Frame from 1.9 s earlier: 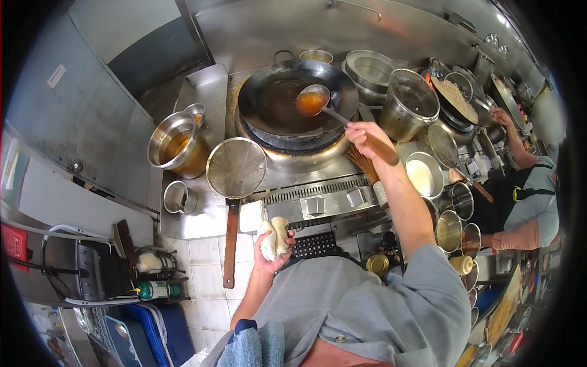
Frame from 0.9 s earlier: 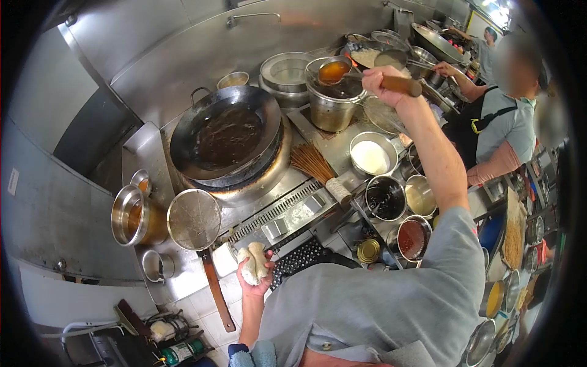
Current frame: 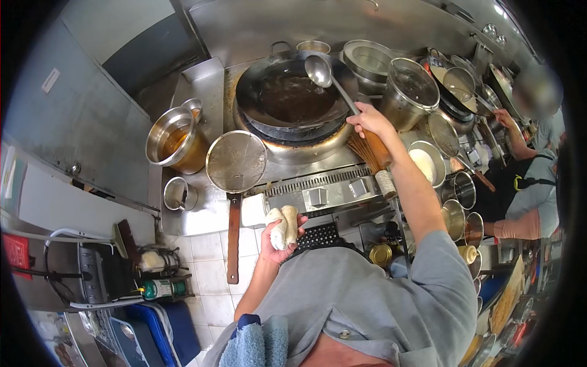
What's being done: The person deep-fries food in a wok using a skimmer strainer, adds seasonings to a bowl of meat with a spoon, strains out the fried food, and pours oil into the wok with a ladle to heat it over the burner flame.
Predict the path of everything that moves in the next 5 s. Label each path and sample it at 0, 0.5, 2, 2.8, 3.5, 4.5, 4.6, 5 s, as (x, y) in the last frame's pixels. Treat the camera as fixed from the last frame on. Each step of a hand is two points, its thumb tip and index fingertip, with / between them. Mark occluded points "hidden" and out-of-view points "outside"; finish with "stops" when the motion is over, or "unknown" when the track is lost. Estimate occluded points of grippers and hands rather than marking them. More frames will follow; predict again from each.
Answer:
steel ladle with wooden handle: (347, 99) (347, 97) (441, 125) (429, 139) (403, 118) (363, 80) (366, 72) (389, 52)
large black wok: (296, 92) (296, 92) (296, 92) (296, 92) (296, 92) (298, 96) (299, 96) (309, 89)
folded white cloth: (283, 227) (283, 227) (297, 132) (299, 141) (306, 132) (272, 139) (270, 139) (271, 123)
left hand: (279, 220)/(298, 213) (278, 220)/(302, 216) (286, 121)/(301, 123) (288, 131)/(304, 131) (297, 118)/(307, 123) (273, 127)/(277, 127) (272, 127)/(275, 128) (275, 109)/(279, 110)
right hand: (348, 119)/(348, 113) (364, 89)/(366, 97) (437, 152)/(444, 138) (441, 184)/(439, 160) (411, 156)/(408, 136) (376, 105)/(373, 91) (381, 98)/(378, 83) (404, 75)/(396, 58)

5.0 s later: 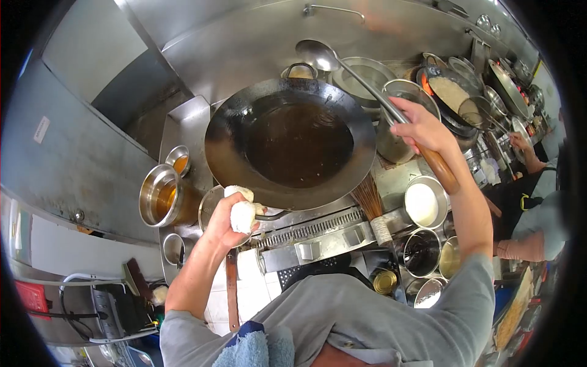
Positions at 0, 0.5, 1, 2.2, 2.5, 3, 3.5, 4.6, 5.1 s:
steel ladle with wooden handle: (378, 99) (433, 98) (452, 100) (451, 96) (448, 94) (449, 90) (448, 89) (373, 65) (368, 77)
large black wok: (290, 143) (344, 125) (368, 116) (373, 104) (369, 99) (368, 88) (366, 71) (287, 139) (276, 146)
folded white cloth: (242, 211) (282, 183) (311, 148) (348, 107) (346, 99) (352, 79) (356, 57) (264, 208) (273, 210)
left hand: (245, 196)/(251, 193) (287, 162)/(294, 163) (318, 127)/(325, 136) (355, 78)/(359, 99) (354, 70)/(356, 89) (362, 50)/(363, 72) (370, 41)/(366, 51) (260, 195)/(265, 193) (270, 199)/(273, 199)
right hand: (397, 131)/(388, 103) (437, 117)/(433, 108) (453, 115)/(447, 108) (457, 110)/(445, 94) (455, 108)/(443, 92) (455, 104)/(442, 91) (448, 97)/(442, 89) (373, 75)/(376, 79) (373, 71)/(373, 74)

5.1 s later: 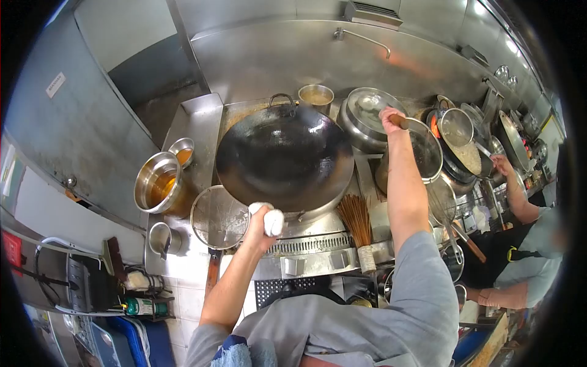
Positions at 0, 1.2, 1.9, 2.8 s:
steel ladle with wooden handle: (383, 110) (374, 132) (388, 124) (317, 225)
folded white cloth: (270, 219) (257, 290) (263, 308) (276, 335)
left hand: (269, 208)/(272, 209) (261, 278)/(266, 278) (267, 300)/(266, 291) (283, 339)/(291, 328)
right hand: (389, 105)/(388, 108) (383, 168)/(379, 160) (398, 123)/(386, 124) (313, 255)/(327, 245)

